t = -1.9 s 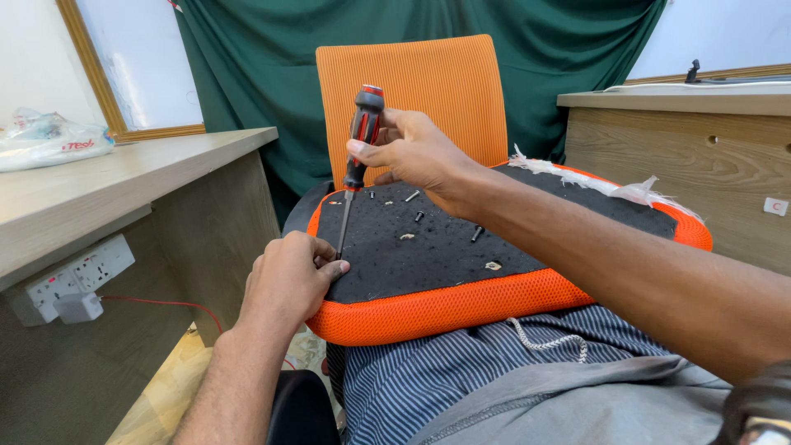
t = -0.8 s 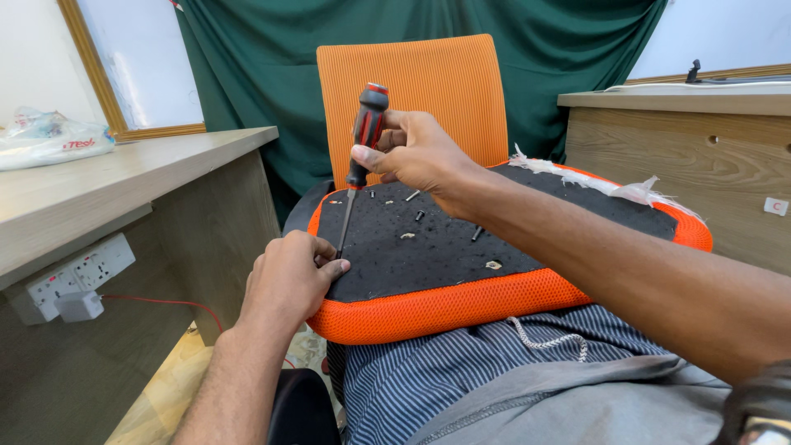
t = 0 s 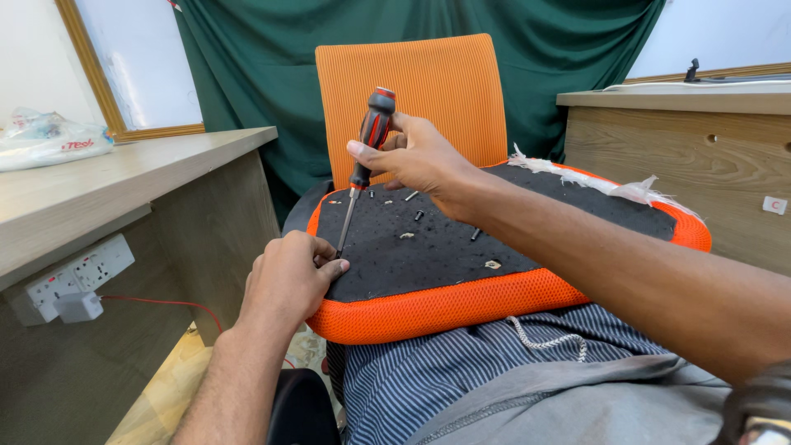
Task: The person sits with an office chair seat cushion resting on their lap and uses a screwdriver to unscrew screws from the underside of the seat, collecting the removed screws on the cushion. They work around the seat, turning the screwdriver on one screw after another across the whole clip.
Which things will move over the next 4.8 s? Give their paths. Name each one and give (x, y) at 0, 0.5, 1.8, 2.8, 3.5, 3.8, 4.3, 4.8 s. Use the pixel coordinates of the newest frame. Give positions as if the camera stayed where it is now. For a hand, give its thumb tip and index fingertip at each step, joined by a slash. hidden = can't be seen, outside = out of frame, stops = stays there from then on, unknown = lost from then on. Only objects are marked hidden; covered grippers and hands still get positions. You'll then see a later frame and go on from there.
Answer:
right hand: (360, 150)/(367, 148) (356, 155)/(367, 144) (354, 156)/(350, 143) (351, 149)/(348, 140) (350, 152)/(353, 151) (362, 154)/(348, 140) stops

